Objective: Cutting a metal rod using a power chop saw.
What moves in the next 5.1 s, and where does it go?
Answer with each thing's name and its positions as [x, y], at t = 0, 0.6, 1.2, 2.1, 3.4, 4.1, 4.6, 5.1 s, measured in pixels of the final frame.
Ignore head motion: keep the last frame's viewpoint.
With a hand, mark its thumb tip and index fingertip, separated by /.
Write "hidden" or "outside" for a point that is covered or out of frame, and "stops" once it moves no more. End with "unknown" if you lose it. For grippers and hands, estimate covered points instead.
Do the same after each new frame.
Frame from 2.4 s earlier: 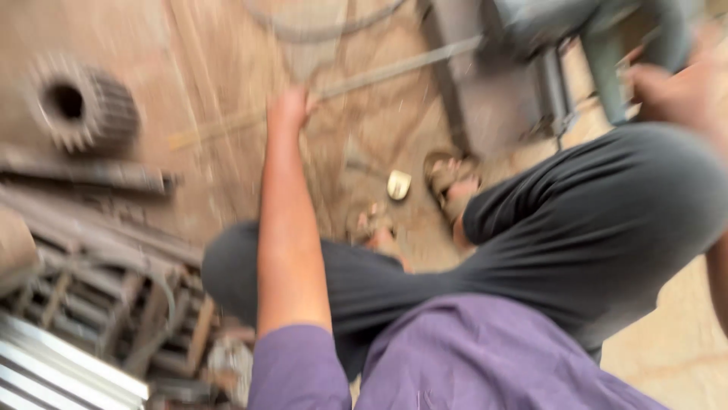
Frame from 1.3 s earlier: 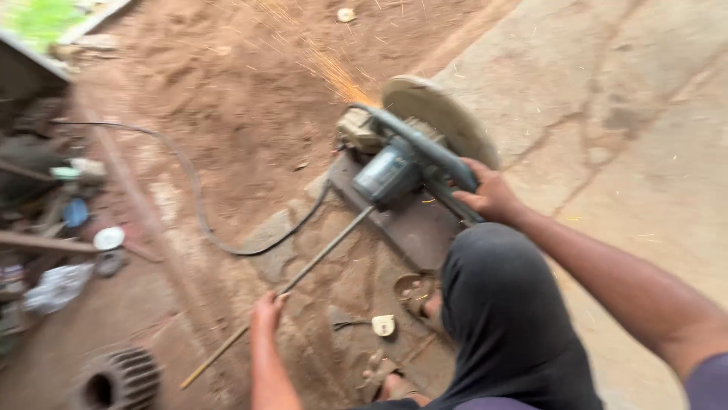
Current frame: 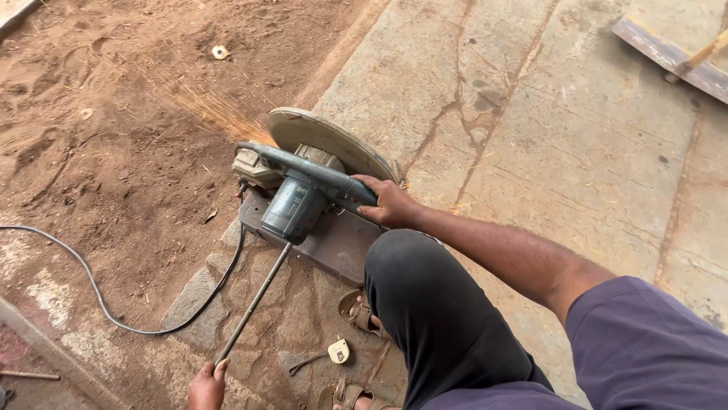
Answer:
power chop saw: [316, 182] [310, 180] [308, 178] [304, 178] [306, 177] [306, 169] [305, 172] [307, 187]
right hand: [359, 212]/[350, 176] [357, 210]/[350, 175] [355, 209]/[348, 175] [354, 209]/[346, 176] [350, 213]/[343, 178] [351, 207]/[342, 173] [349, 210]/[339, 176] [351, 223]/[344, 189]

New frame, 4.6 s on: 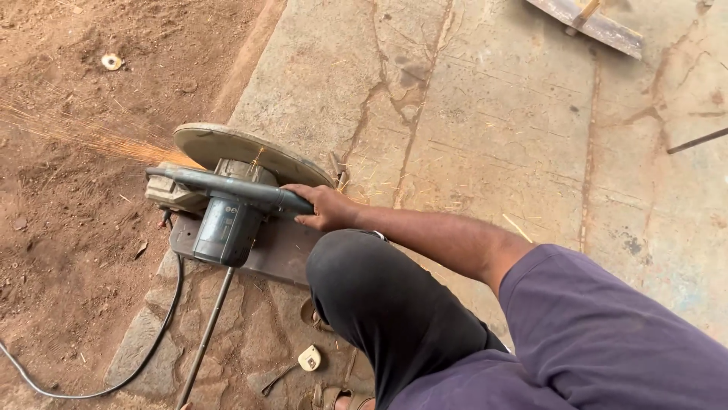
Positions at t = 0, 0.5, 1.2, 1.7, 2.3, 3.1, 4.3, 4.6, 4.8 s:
long metal rod: hidden hidden [216, 332] [197, 341] [155, 366] [150, 372] stops
power chop saw: [241, 191] [248, 206] [168, 207] [186, 209] [206, 190] [208, 201] stops
right hand: [298, 222]/[280, 188] [305, 234]/[289, 200] [149, 206]/[159, 204] [209, 203]/[222, 188] [244, 222]/[235, 192] [251, 241]/[226, 211] stops

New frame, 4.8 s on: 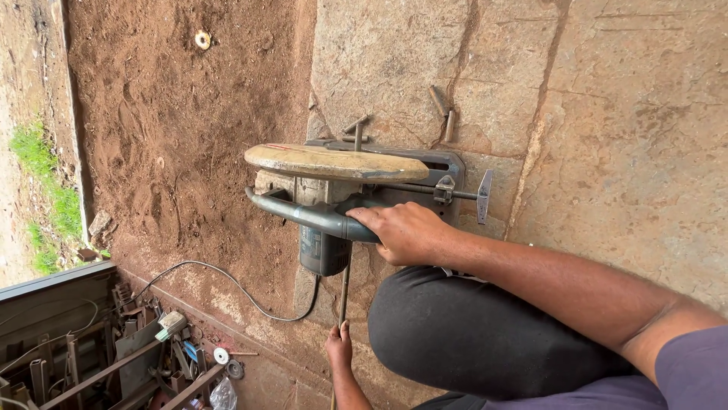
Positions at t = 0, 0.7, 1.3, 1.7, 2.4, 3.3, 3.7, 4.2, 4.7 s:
long metal rod: [345, 282] [351, 272] [354, 256] [356, 258] [356, 254] [358, 244] stops
power chop saw: [328, 206] [321, 198] [295, 192] [301, 179] [300, 174] [294, 176] [288, 178] stops
left hand: [345, 320]/[345, 325] [349, 308]/[346, 315] [355, 292]/[355, 299] [357, 289]/[360, 294] [357, 284]/[359, 289] stops
right hand: [386, 245]/[352, 211] [383, 231]/[351, 200] [371, 213]/[341, 176] [378, 199]/[353, 160] [379, 192]/[355, 154] [377, 192]/[350, 154] stops

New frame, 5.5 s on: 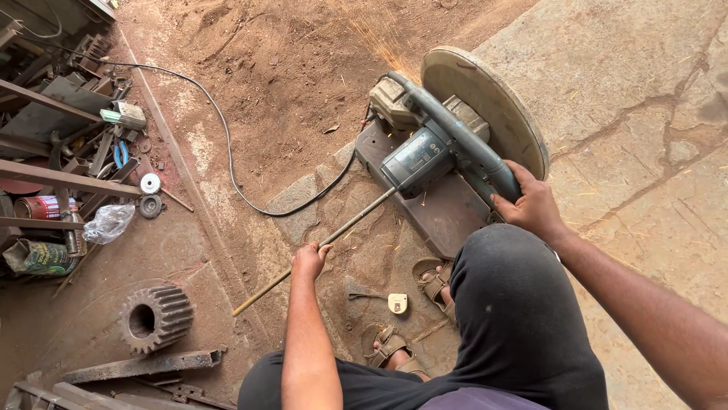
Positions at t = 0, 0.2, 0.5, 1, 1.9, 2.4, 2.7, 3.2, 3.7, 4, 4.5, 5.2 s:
long metal rod: [357, 218] [358, 217] [358, 218] [359, 216] [358, 218] [369, 219] [378, 212] [354, 196] [341, 201] stops
power chop saw: [448, 131] [448, 131] [447, 132] [449, 130] [447, 124] [455, 106] [461, 95] [472, 73] [482, 110] [493, 113] [481, 116] [478, 115]
left hand: [331, 246]/[321, 254] [331, 246]/[322, 254] [331, 246]/[321, 254] [332, 245]/[322, 253] [334, 247]/[324, 253] [336, 250]/[326, 256] [328, 257]/[315, 259] [317, 226]/[303, 238] [307, 228]/[292, 240] [310, 227]/[294, 236] stops

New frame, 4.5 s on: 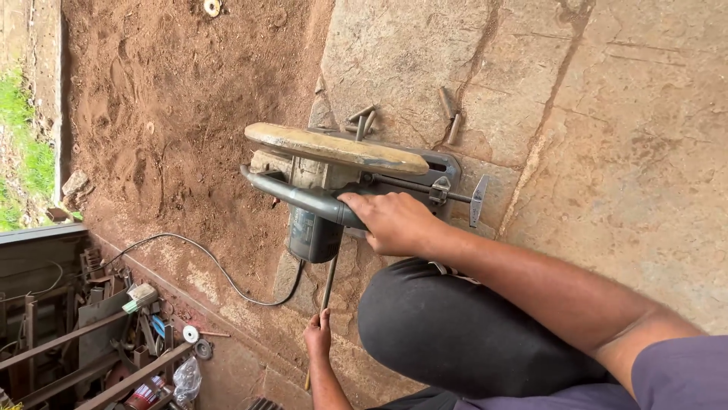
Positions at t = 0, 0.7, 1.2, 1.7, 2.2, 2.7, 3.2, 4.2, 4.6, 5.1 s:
long metal rod: [333, 260] [336, 256] [344, 241] [339, 228] [340, 230] [339, 228] [341, 223] stops
power chop saw: [322, 196] [320, 196] [310, 187] [277, 174] [283, 164] [280, 159] [283, 158] stops
left hand: [327, 307]/[326, 317] [331, 305]/[330, 312] [338, 286]/[338, 295] [337, 272]/[341, 282] [339, 269]/[342, 279] stops
right hand: [374, 232]/[346, 192] [374, 234]/[350, 198] [374, 217]/[347, 183] [353, 193]/[331, 150] [359, 184]/[337, 142] [360, 182]/[338, 140] [362, 178]/[337, 137] stops

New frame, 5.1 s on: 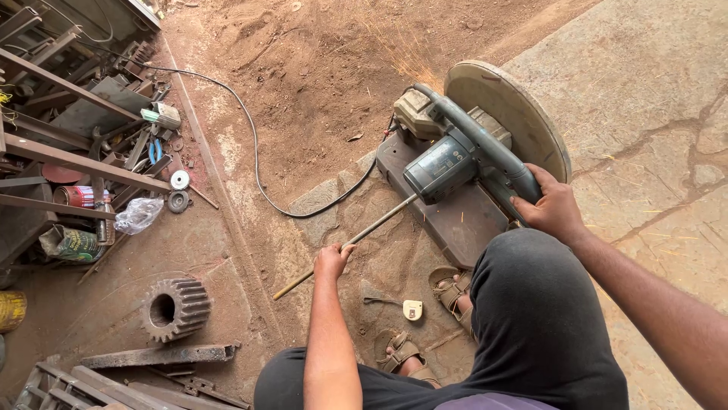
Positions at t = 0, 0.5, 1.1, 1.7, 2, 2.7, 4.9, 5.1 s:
long metal rod: [389, 215] [389, 215] [387, 215] [388, 214] [388, 214] [387, 214] [402, 198] [400, 201]
power chop saw: [472, 137] [471, 138] [470, 137] [471, 138] [471, 138] [470, 138] [457, 91] [474, 107]
right hand: [512, 200]/[524, 164] [513, 199]/[523, 164] [511, 199]/[522, 164] [511, 199]/[521, 164] [512, 198]/[521, 164] [511, 199]/[522, 164] [470, 68]/[477, 74] [494, 107]/[501, 87]

